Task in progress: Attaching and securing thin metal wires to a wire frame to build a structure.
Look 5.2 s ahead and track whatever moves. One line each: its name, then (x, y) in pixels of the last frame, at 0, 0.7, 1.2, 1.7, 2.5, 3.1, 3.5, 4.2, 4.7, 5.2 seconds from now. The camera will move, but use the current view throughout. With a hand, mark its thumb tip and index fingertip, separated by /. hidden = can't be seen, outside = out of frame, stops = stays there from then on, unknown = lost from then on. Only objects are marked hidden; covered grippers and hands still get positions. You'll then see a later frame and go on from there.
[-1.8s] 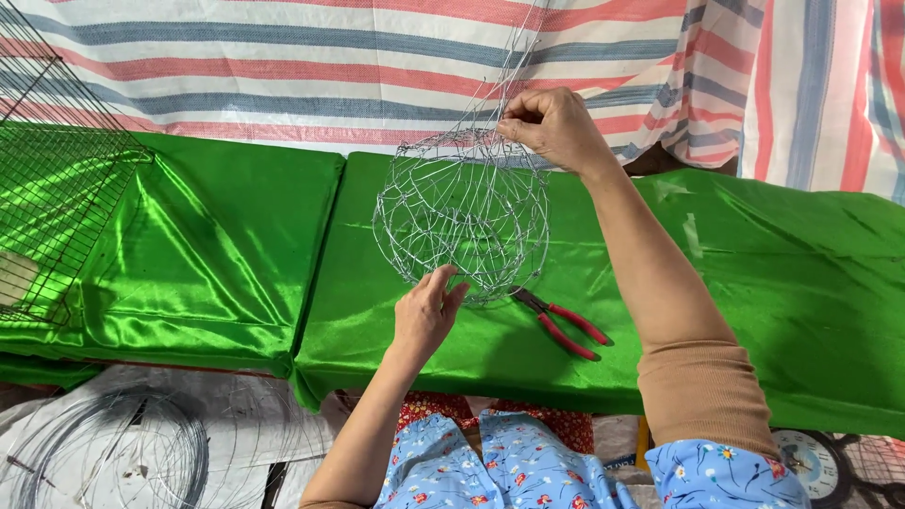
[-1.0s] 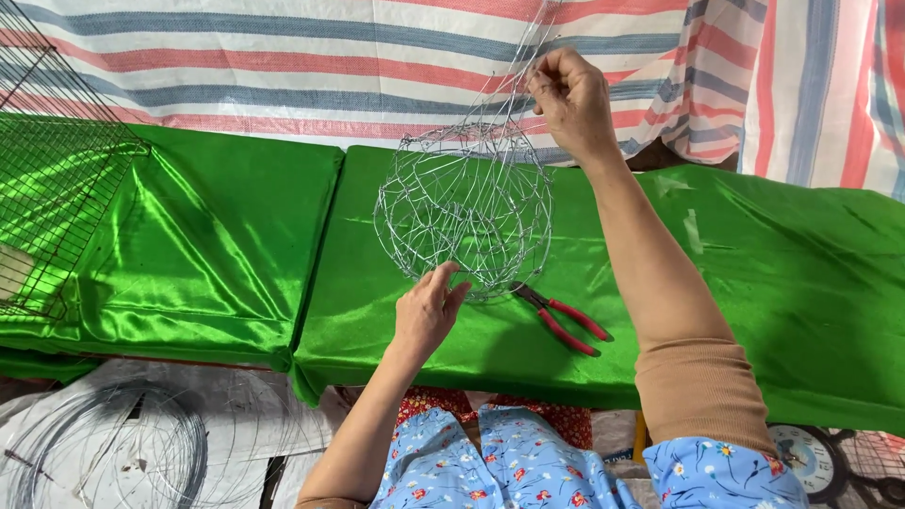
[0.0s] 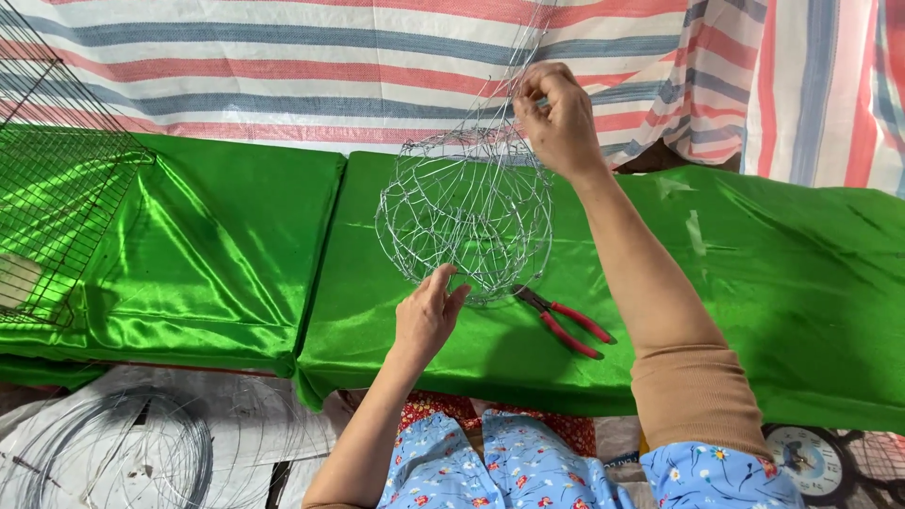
long thin metal wire: (467, 247) (457, 262) (440, 278) (453, 310) (448, 312) (461, 301) (466, 295) (467, 290) (465, 293) (459, 297)
left hand: (465, 287)/(452, 273) (466, 302)/(450, 273) (452, 327)/(425, 291) (449, 345)/(438, 322) (435, 346)/(438, 348) (458, 321)/(461, 315) (461, 308)/(472, 306) (462, 310)/(473, 302) (461, 306)/(470, 302) (455, 307)/(465, 307)
right hand: (521, 101)/(524, 101) (612, 234)/(595, 245) (575, 430)/(572, 442) (546, 410)/(543, 409) (542, 447)/(546, 448) (569, 436)/(571, 441) (507, 263)/(507, 245) (496, 219)/(494, 211) (492, 224)/(492, 212) (491, 218)/(484, 204)

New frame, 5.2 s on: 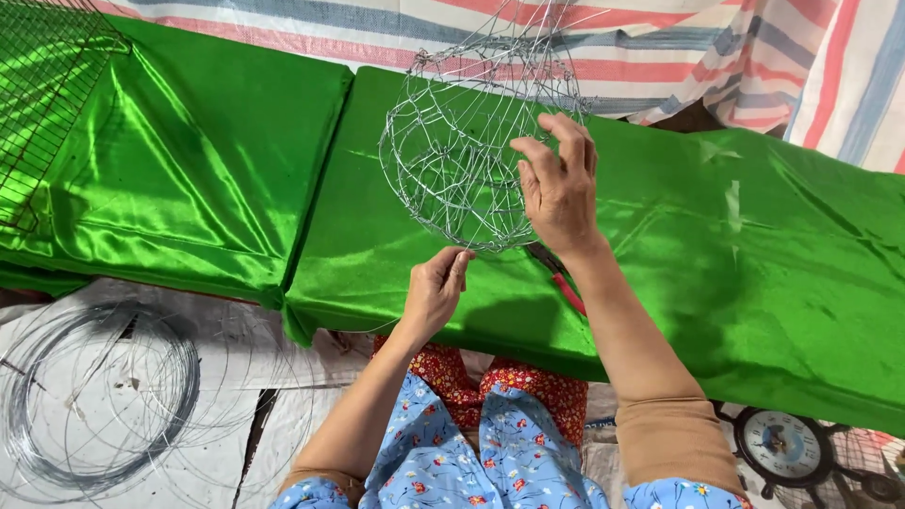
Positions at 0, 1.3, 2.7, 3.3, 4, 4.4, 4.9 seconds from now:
round wire basket frame: (481, 147) (482, 145) (513, 168) (524, 166) stops
left hand: (466, 257)/(476, 258) (465, 265)/(473, 276) (470, 262)/(464, 263) (458, 273)/(448, 235) (466, 253)/(458, 237) (471, 256)/(450, 234) (483, 256)/(475, 235)
right hand: (522, 158)/(516, 140) (494, 177)/(513, 184) (557, 150)/(573, 162) (593, 147)/(603, 161) (603, 149)/(611, 170) (607, 147)/(613, 167) (611, 150)/(613, 167)

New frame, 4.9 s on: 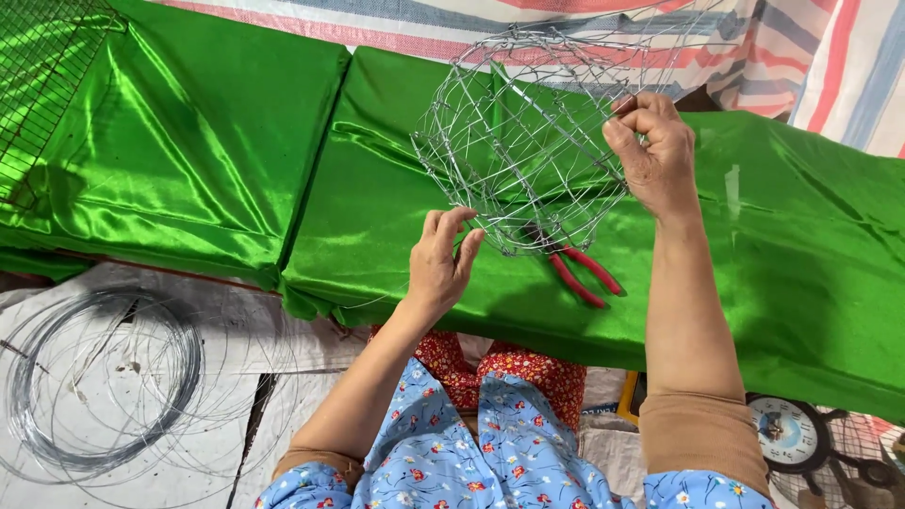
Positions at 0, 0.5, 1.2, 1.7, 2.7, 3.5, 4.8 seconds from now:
left hand: (479, 233)/(471, 213) (474, 220)/(472, 205) (476, 214)/(478, 205) (469, 220)/(476, 205) (460, 227)/(470, 213) (462, 229)/(467, 218) (441, 249)/(446, 253)
right hand: (608, 124)/(610, 143) (603, 124)/(607, 141) (597, 121)/(600, 139) (592, 120)/(596, 135) (580, 115)/(589, 129) (574, 117)/(583, 128) (527, 147)/(543, 150)

